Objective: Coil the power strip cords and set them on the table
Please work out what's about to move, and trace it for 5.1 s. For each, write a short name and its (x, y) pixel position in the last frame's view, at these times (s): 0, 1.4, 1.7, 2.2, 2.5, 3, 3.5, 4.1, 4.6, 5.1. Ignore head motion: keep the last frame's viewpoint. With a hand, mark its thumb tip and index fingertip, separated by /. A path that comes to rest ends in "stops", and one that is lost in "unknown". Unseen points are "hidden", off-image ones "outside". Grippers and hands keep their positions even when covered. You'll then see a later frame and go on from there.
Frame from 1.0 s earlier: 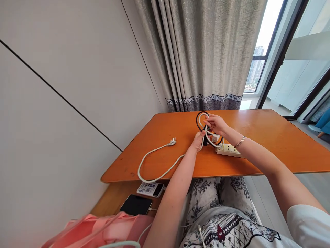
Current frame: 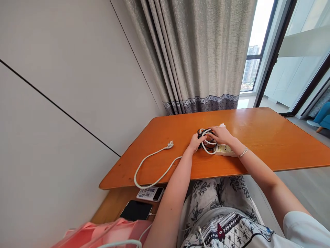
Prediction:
left hand: (209, 137)/(206, 137) (208, 138)/(212, 140) (210, 138)/(211, 141) (214, 138)/(211, 141) (213, 135)/(210, 139) (207, 134)/(205, 135) (208, 133)/(208, 134) (220, 151)/(215, 128) (210, 135)/(209, 134) (212, 136)/(212, 132)
right hand: (208, 134)/(207, 129) (209, 131)/(212, 129) (209, 131)/(209, 129) (211, 130)/(210, 128) (212, 129)/(211, 127) (213, 128)/(212, 127) (209, 134)/(205, 130) (218, 124)/(218, 126) (214, 127)/(215, 129) (217, 128)/(216, 131)

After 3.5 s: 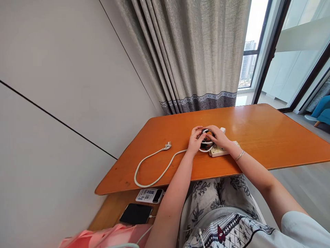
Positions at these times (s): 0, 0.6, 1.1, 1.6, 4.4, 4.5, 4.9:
cream power strip with black cord: (223, 149) (228, 147) (226, 150) (226, 150) (211, 151) (205, 148) (176, 139)
white power strip with white cord: (222, 131) hidden hidden hidden (200, 152) (196, 150) (170, 144)
left hand: (206, 133)/(205, 134) (218, 151)/(213, 127) (207, 134)/(207, 134) (210, 136)/(209, 132) (210, 148)/(209, 138) (205, 144)/(203, 136) (174, 136)/(171, 132)
right hand: (206, 134)/(203, 130) (215, 123)/(215, 125) (211, 126)/(213, 128) (214, 127)/(214, 130) (226, 122)/(226, 119) (222, 123)/(223, 120) (214, 129)/(214, 127)

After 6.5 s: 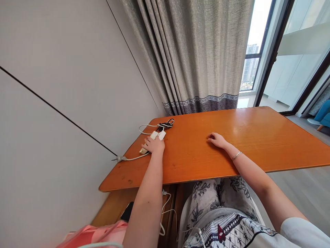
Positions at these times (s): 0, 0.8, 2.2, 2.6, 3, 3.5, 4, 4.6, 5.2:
left hand: (162, 139)/(157, 137) (206, 140)/(203, 135) (206, 141)/(203, 136) (206, 141)/(203, 136) (190, 136)/(188, 131) (166, 140)/(156, 136) (161, 141)/(154, 137) (160, 141)/(156, 137) (159, 141)/(151, 140)

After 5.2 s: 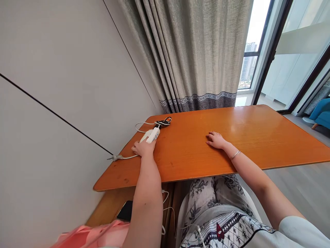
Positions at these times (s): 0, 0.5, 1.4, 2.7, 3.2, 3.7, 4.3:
cream power strip with black cord: (146, 138) (153, 135) (184, 136) (188, 135) (185, 136) stops
white power strip with white cord: (153, 136) (159, 134) (185, 139) (189, 142) (185, 143) (184, 142) (181, 142)
left hand: (156, 139)/(148, 138) (161, 137)/(156, 136) (185, 139)/(184, 136) (213, 135)/(208, 130) (210, 132)/(206, 131) (211, 134)/(208, 133) (204, 134)/(202, 135)
right hand: (206, 142)/(206, 136) (206, 142)/(206, 136) (208, 132)/(209, 131) unknown

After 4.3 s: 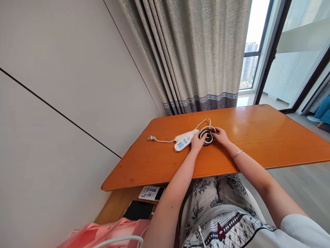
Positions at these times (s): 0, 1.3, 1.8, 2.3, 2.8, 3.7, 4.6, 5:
cream power strip with black cord: (186, 136) (185, 136) (185, 136) (184, 137) (187, 137) (172, 142) stops
white power strip with white cord: (184, 143) (183, 144) (184, 145) (182, 146) (183, 147) (182, 152) (184, 150) (184, 150)
left hand: (205, 134)/(204, 135) (207, 132)/(202, 126) (202, 130)/(205, 132) (200, 135)/(201, 135) (206, 139)/(212, 134) (186, 128)/(187, 132) (172, 126)/(175, 133) (175, 127)/(177, 134)
right hand: (212, 133)/(210, 129) (216, 123)/(213, 127) (226, 118)/(220, 119) (223, 123)/(222, 127) (225, 129)/(223, 133) (232, 119)/(231, 117) (227, 122)/(224, 119) (214, 131)/(212, 133)

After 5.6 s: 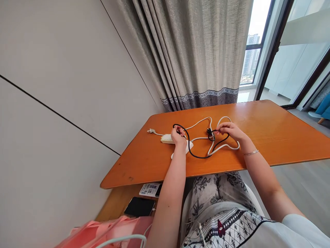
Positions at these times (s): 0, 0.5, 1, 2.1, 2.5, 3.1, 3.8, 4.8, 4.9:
left hand: (175, 123)/(178, 131) (175, 124)/(178, 131) (175, 124)/(178, 130) (175, 124)/(178, 131) (176, 124)/(178, 131) (177, 125)/(178, 131) (177, 125)/(179, 131) (183, 126)/(185, 129) (183, 127)/(185, 129)
right hand: (219, 130)/(217, 130) (232, 117)/(233, 116) (244, 112)/(246, 112) (223, 141)/(225, 132) (227, 139)/(225, 134) (227, 135)/(224, 129) (233, 118)/(231, 118) (254, 121)/(251, 120) (260, 119)/(257, 117)

